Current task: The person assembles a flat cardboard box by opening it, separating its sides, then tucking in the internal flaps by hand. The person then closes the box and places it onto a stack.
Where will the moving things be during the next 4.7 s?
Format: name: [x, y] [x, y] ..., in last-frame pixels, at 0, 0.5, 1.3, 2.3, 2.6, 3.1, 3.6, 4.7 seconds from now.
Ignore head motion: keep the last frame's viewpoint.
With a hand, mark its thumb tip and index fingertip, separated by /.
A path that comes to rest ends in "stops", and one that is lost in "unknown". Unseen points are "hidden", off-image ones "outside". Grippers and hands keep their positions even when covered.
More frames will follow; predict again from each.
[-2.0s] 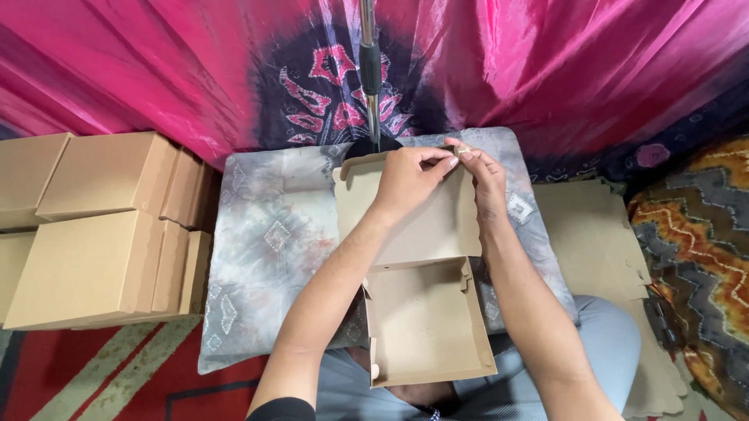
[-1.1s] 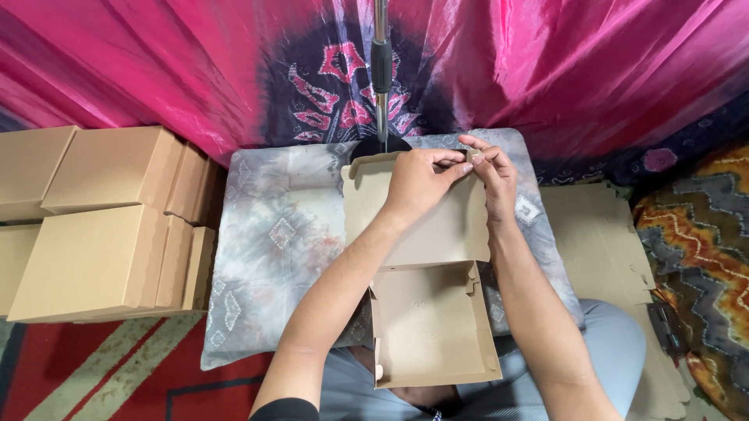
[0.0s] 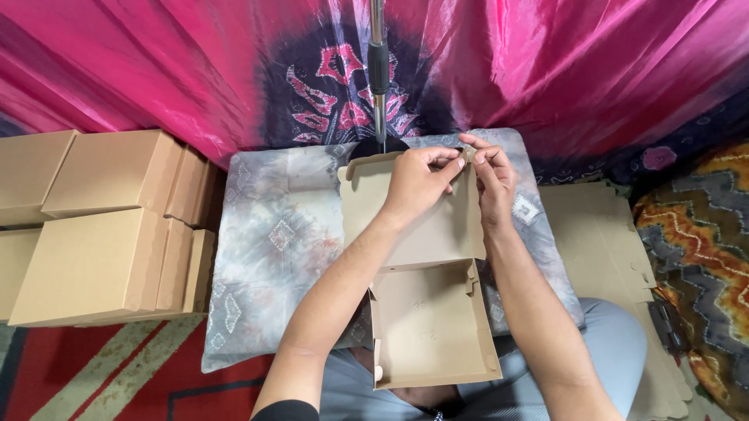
brown cardboard box with hinged lid: [423, 265] [424, 265] [423, 265] [430, 258] [437, 239] [442, 235] stops
left hand: [460, 163]/[462, 153] [464, 162]/[468, 166] [461, 166]/[457, 175] [460, 163]/[449, 163] [390, 113]/[378, 118] [392, 128]/[374, 116] [399, 139]/[397, 122] [392, 121]/[386, 120]
right hand: [477, 157]/[475, 165] [479, 154]/[478, 152] [478, 160]/[473, 157] [491, 153]/[494, 143] [508, 146]/[510, 134] [525, 142]/[525, 130] stops

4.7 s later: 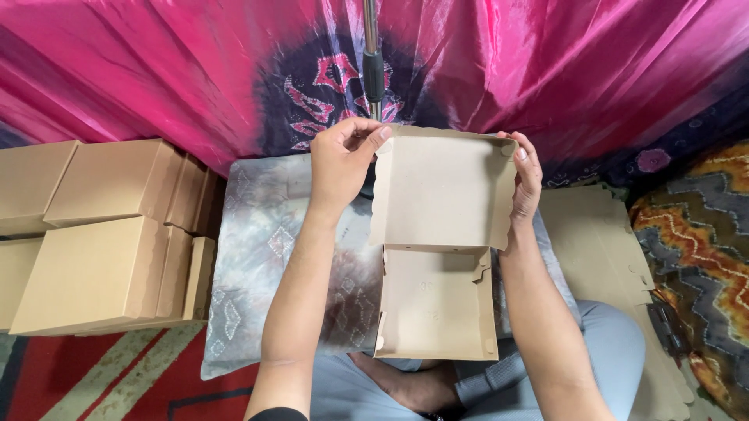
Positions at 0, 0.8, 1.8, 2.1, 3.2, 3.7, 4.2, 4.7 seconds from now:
brown cardboard box with hinged lid: [440, 243] [440, 245] [438, 246] [438, 246] [437, 246] [437, 247] [434, 247] [404, 241]
left hand: [387, 127]/[382, 126] [399, 135]/[392, 128] [395, 142]/[382, 135] [394, 148]/[381, 134] [389, 154]/[379, 137] [391, 152]/[377, 137] [392, 149]/[378, 141] [367, 139]/[350, 132]
right hand: [518, 150]/[515, 133] [516, 151]/[513, 136] [516, 153]/[514, 137] [516, 154]/[513, 136] [515, 154]/[515, 133] [517, 154]/[518, 134] [501, 148]/[501, 136] [464, 160]/[475, 145]

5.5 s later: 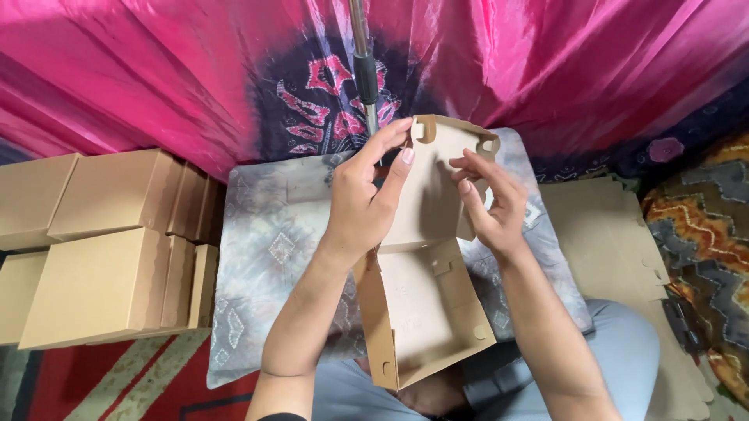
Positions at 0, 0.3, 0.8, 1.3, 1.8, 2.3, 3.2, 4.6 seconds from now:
brown cardboard box with hinged lid: [424, 248] [412, 247] [402, 234] stops
left hand: [408, 150]/[411, 120] [400, 149]/[402, 127] [374, 137]/[369, 119] [386, 145]/[372, 126] [373, 140]/[362, 130] [373, 141]/[359, 142] [371, 139]/[357, 151] [370, 138]/[355, 147]
right hand: [464, 179]/[463, 151] [431, 140]/[424, 130] [392, 139]/[398, 124] [392, 145]/[401, 130] [387, 147]/[389, 138] [388, 151]/[391, 138] [386, 148]/[387, 139] [385, 147]/[391, 133]

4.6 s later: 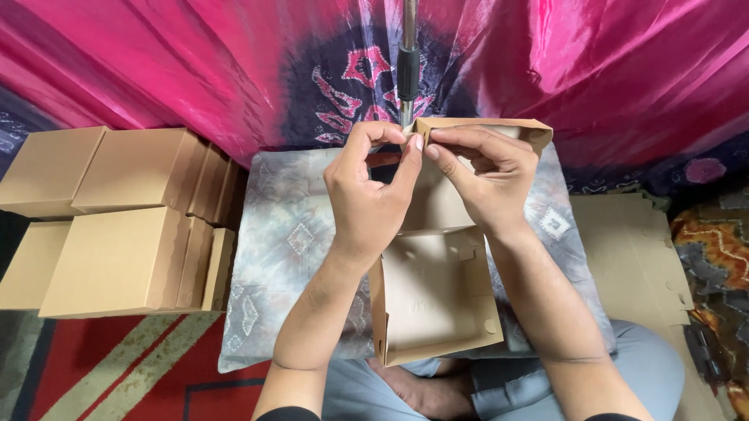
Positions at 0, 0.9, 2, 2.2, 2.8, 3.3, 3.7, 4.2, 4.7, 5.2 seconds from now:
left hand: [415, 136]/[400, 144] [415, 146]/[400, 152] [412, 147]/[395, 150] [409, 147]/[392, 149] [411, 144]/[398, 143] [407, 133]/[409, 107] [414, 137]/[419, 119] [418, 142]/[419, 122] stops
right hand: [427, 146]/[436, 132] [434, 142]/[442, 131] [424, 144]/[435, 135] [421, 145]/[427, 137] [423, 140]/[428, 134] [428, 140]/[433, 130] [427, 143]/[431, 134] [427, 146]/[431, 138] [435, 144]/[431, 140] [426, 152]/[417, 144]

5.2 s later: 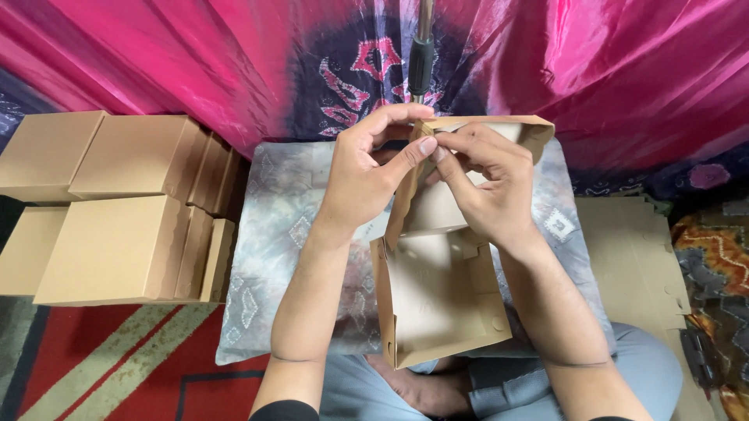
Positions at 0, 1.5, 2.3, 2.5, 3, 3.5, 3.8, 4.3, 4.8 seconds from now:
brown cardboard box with hinged lid: [442, 236] [442, 233] [440, 279] [442, 279] [436, 273] [435, 265] [439, 268] [445, 282] [437, 274]
left hand: [434, 138]/[433, 112] [367, 165]/[395, 147] [369, 305]/[389, 310] [369, 313]/[394, 315] [362, 303]/[383, 310] [371, 290]/[360, 275] [376, 298]/[375, 281] [403, 318]/[382, 288] [442, 349]/[443, 307]
right hand: [437, 145]/[428, 137] [492, 210]/[487, 147] [483, 332]/[475, 309] [473, 336]/[471, 314] [466, 332]/[462, 316] [466, 326]/[468, 310] [470, 328]/[469, 314] [481, 372]/[486, 338] outside/[565, 417]

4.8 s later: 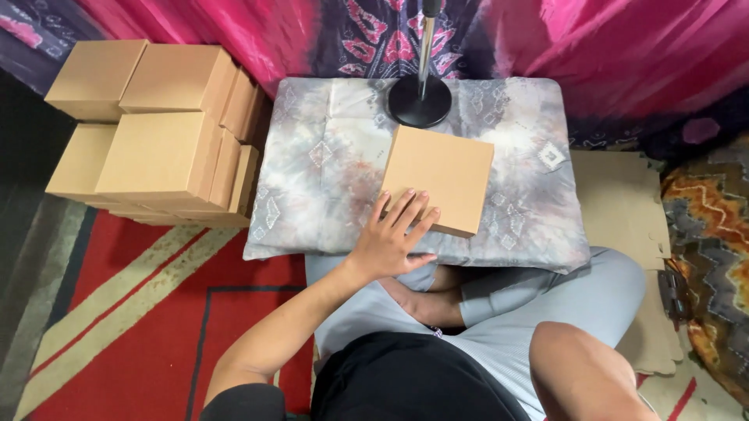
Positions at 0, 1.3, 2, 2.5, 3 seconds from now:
brown cardboard box with hinged lid: [437, 180] [305, 186] [123, 174] [123, 151] [129, 135]
left hand: [437, 253]/[440, 210] [264, 227]/[218, 216] [113, 214]/[82, 237] [91, 181]/[79, 199] [334, 179]/[328, 157]
right hand: [506, 269]/[526, 249] [352, 159]/[364, 133] [215, 235]/[201, 199] [302, 205]/[294, 178] [462, 173]/[461, 151]

